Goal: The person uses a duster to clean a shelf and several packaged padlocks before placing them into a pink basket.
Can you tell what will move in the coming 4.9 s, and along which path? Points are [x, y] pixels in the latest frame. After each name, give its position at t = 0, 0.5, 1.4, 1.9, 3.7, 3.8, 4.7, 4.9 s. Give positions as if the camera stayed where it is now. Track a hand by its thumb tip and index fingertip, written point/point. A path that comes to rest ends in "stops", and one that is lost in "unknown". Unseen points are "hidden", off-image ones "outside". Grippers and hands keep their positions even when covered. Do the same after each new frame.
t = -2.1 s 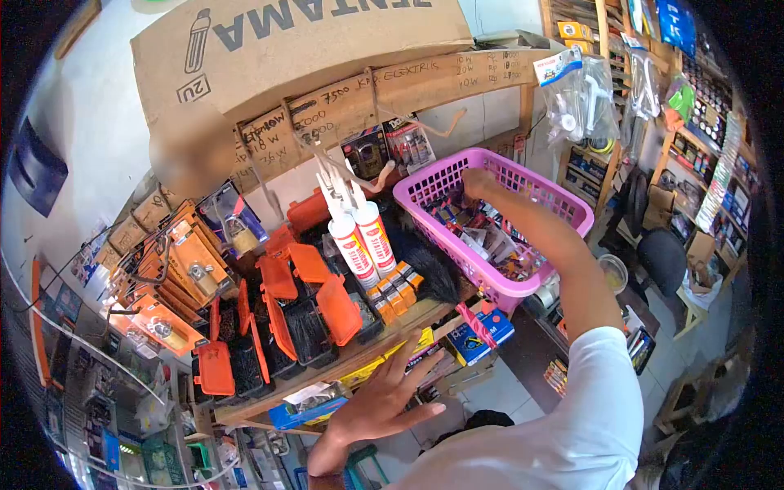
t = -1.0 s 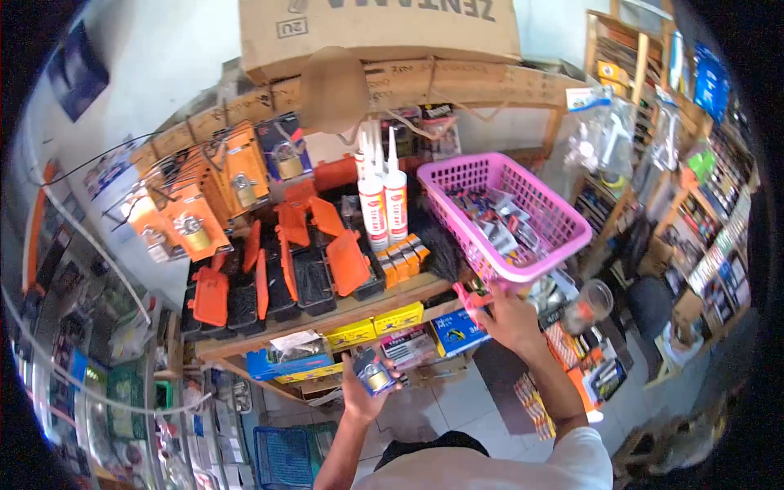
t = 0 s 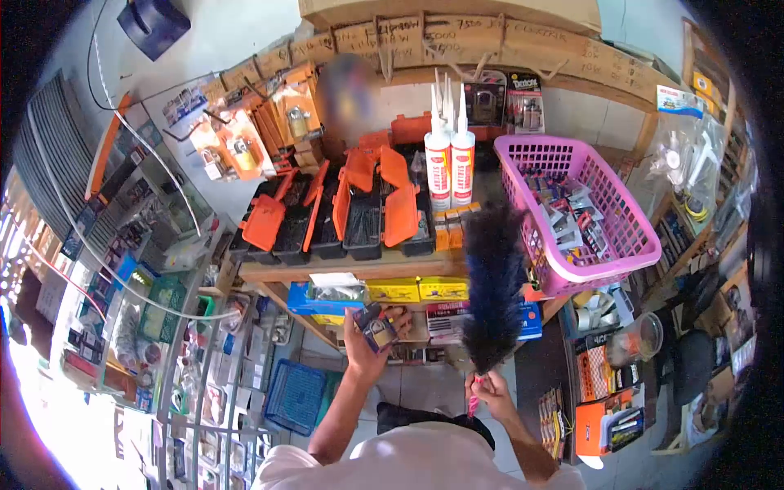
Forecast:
black feather duster with pink handle: [492, 300] [399, 357] [407, 360] [434, 342] [417, 350] [436, 331] [519, 259] [511, 248]
brass padlock on dark blue card: [376, 328] hidden hidden [383, 308] [397, 293] [388, 308] stops
left hand: [346, 310]/[384, 304] [335, 311]/[367, 291] [344, 297]/[395, 283] [355, 287]/[395, 273] [376, 295]/[399, 276] [368, 294]/[396, 277] [367, 295]/[387, 283] [378, 296]/[390, 282]
right hand: [472, 385]/[473, 378] [454, 411]/[459, 411] [462, 415]/[462, 399] [474, 411]/[472, 396] [473, 405]/[473, 390] [477, 399]/[479, 384] [519, 341]/[519, 323] [520, 298]/[525, 272]

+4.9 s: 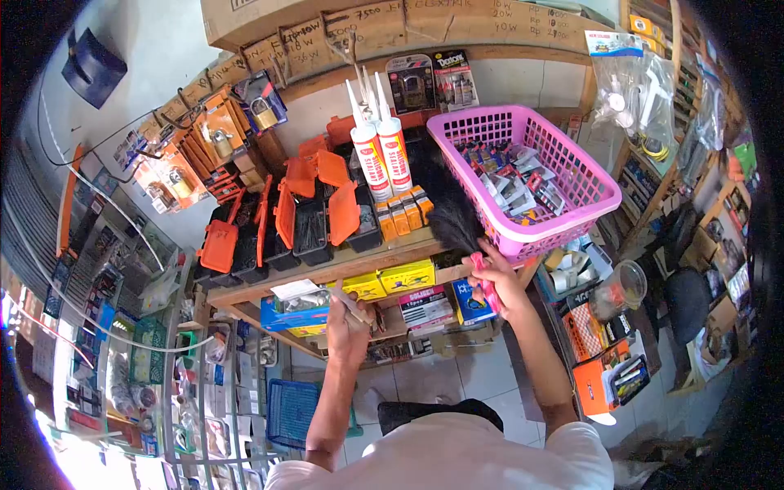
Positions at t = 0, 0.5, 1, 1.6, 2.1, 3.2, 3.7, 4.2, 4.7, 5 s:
brass padlock on dark blue card: [348, 306] [334, 318] [330, 285] [278, 129] [279, 132] [260, 106] stops
brass padlock on dark blue card: hidden hidden hidden hidden hidden hidden hidden hidden [512, 121] [466, 206]
left hand: [332, 296]/[343, 280] [320, 309]/[330, 302] [314, 282]/[315, 282] [269, 207]/[233, 147] [280, 230]/[244, 161] [405, 276]/[423, 229] [394, 336]/[414, 290] [384, 316]/[400, 273] [418, 313]/[433, 273] [405, 258]/[431, 232]
right hand: [475, 270]/[478, 244] [497, 265]/[470, 266] [342, 307]/[350, 302] [264, 135]/[268, 152] [276, 133]/[279, 151] [458, 134]/[482, 142] [493, 150]/[496, 147] [498, 142]/[503, 137] [514, 103]/[516, 103] [477, 182]/[478, 174]

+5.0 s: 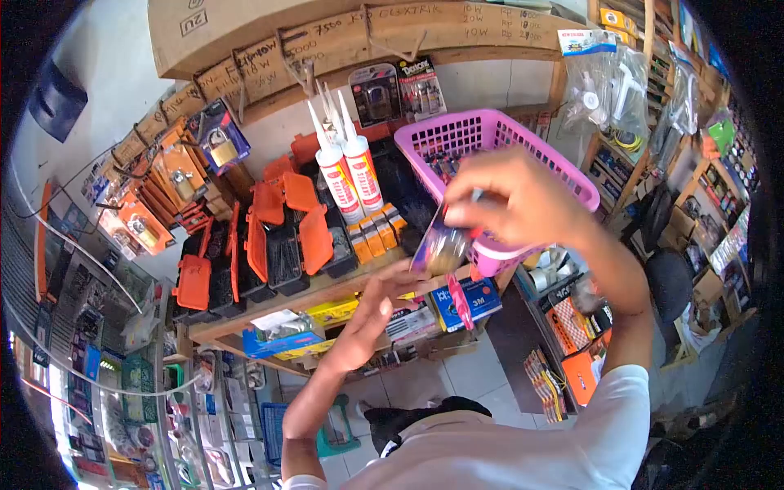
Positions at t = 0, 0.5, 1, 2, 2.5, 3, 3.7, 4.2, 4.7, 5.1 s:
black feather duster with pink handle: [419, 214] [419, 214] [425, 243] [361, 340] [379, 328] [370, 326] [360, 357] [359, 363] [374, 368] [373, 364]
brass padlock on dark blue card: [446, 243] [395, 311] [378, 314] [333, 305] [314, 301] [309, 303] [330, 304] [331, 314] [345, 321] [348, 313]
left hand: [386, 298]/[410, 263] [351, 289]/[425, 303] [339, 296]/[397, 295] [310, 286]/[330, 270] [304, 291]/[322, 267] [290, 296]/[318, 269] [312, 319]/[328, 295] [328, 323]/[320, 295] [345, 327]/[347, 303] [308, 320]/[338, 292]
right hand: [456, 217]/[457, 206] [462, 296]/[463, 289] [441, 277]/[435, 281] [421, 405]/[427, 402] [428, 404]/[432, 403] [423, 397]/[429, 399] [438, 403]/[453, 405] [430, 410]/[425, 409] [448, 402]/[457, 412] [449, 398]/[461, 406]

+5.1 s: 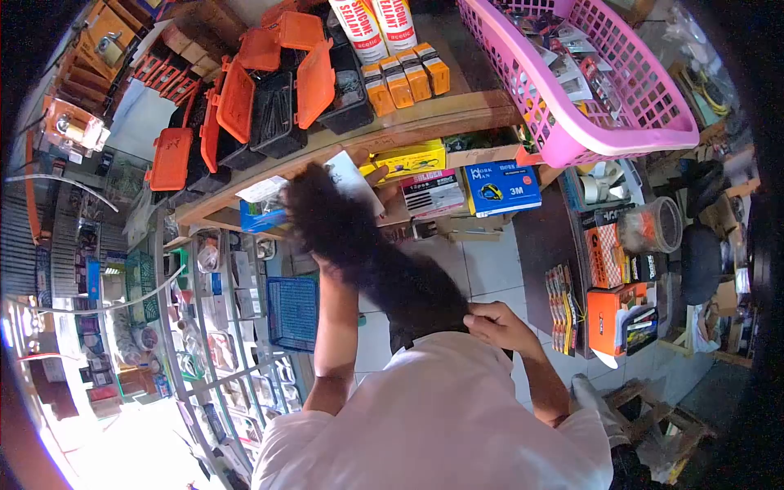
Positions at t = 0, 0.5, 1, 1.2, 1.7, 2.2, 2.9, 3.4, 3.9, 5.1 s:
black feather duster with pink handle: [380, 257] [395, 231] [433, 192] [496, 128] [472, 89] [465, 76] stops
brass padlock on dark blue card: [352, 184] [341, 188] [331, 193] [329, 195] [320, 262] [322, 279] [367, 273] [255, 200] outside outside
left hand: [293, 193]/[339, 153] [295, 192]/[340, 148] [293, 181]/[323, 153] [298, 182]/[326, 157] [296, 254]/[307, 242] [307, 272]/[317, 268] [371, 280]/[362, 259] [239, 239]/[228, 213] [66, 97]/[77, 48] [373, 328]/[386, 317]
right hand: [469, 316]/[481, 329] [474, 303]/[475, 315] [493, 293]/[492, 308] [521, 211]/[512, 211] [500, 125]/[485, 126] [521, 155]/[497, 157] [392, 297]/[391, 295] [254, 250]/[269, 241] unknown

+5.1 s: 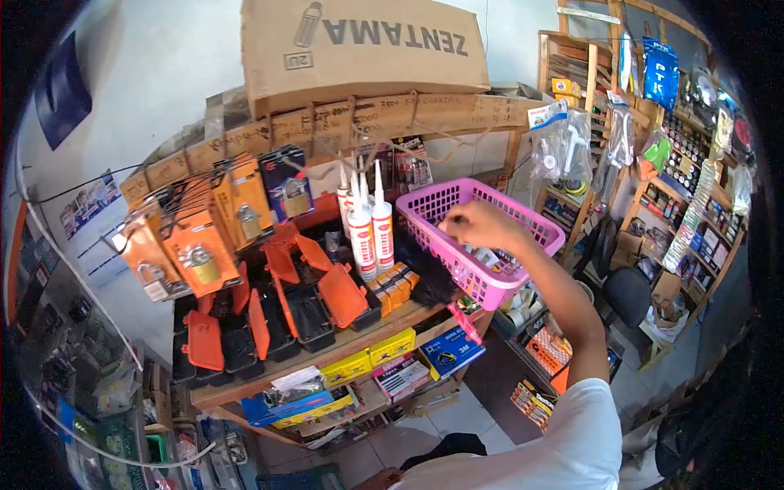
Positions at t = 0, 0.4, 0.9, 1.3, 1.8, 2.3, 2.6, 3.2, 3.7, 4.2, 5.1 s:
black feather duster with pink handle: [431, 279] [431, 279] [431, 279] [431, 279] [431, 279] [431, 279] [431, 279] [428, 283] [452, 312] [380, 429] [340, 430]
brass padlock on dark blue card: hidden hidden hidden [444, 237] [454, 227] [545, 223] [468, 385] [396, 432] [365, 394] [334, 410] [272, 436]
left hand: [410, 467]/[413, 461] [451, 428]/[448, 423] [472, 417]/[462, 415] [459, 424]/[448, 422] [441, 448]/[429, 445] [407, 418]/[399, 408] [454, 389]/[465, 376] [365, 427]/[412, 417] [337, 395]/[372, 377] [322, 389]/[340, 369] [281, 425]/[271, 406]
right hand: [443, 230]/[450, 230] [462, 226]/[464, 221] [441, 229]/[437, 222] [441, 231]/[439, 223] [450, 214]/[459, 214] [548, 205]/[549, 205] [485, 373]/[484, 364] [459, 310]/[449, 315] [480, 375]/[478, 378] [456, 446]/[450, 440] [420, 452]/[410, 448]

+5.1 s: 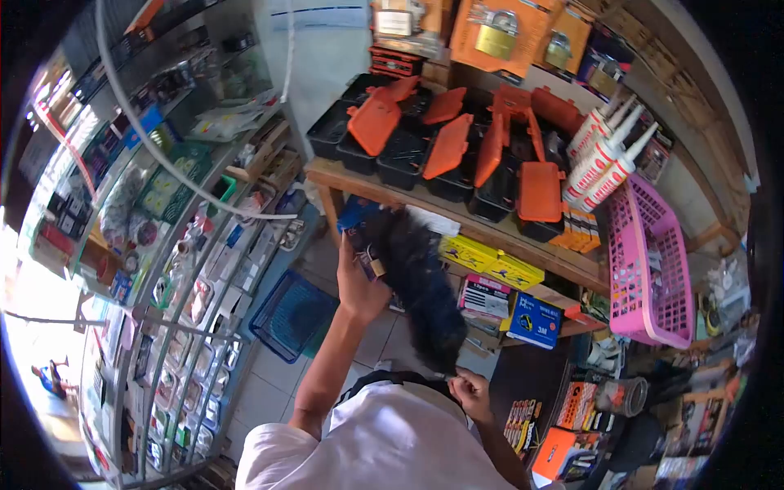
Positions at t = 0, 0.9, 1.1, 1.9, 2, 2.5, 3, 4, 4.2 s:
black feather duster with pink handle: [423, 300] [442, 304] [425, 306] [458, 313] [441, 328] [458, 315] [628, 264] [609, 259] [609, 259]
brass padlock on dark blue card: [369, 255] hidden hidden [423, 278] [441, 277] [438, 280] [435, 284] [464, 308] [515, 274]
left hand: [390, 252]/[396, 227] [385, 230]/[424, 219] [396, 236]/[418, 227] [408, 253]/[435, 245] [400, 253]/[428, 240] [400, 260]/[425, 256] [424, 269]/[443, 261] [454, 289]/[460, 289] [514, 260]/[513, 265]
right hand: [456, 382]/[452, 370] [466, 388]/[465, 383] [462, 389]/[460, 384] [462, 397]/[456, 394] [465, 396]/[458, 394] [499, 390]/[493, 389] [598, 343]/[605, 324] [497, 318]/[480, 313] [521, 285]/[518, 272]

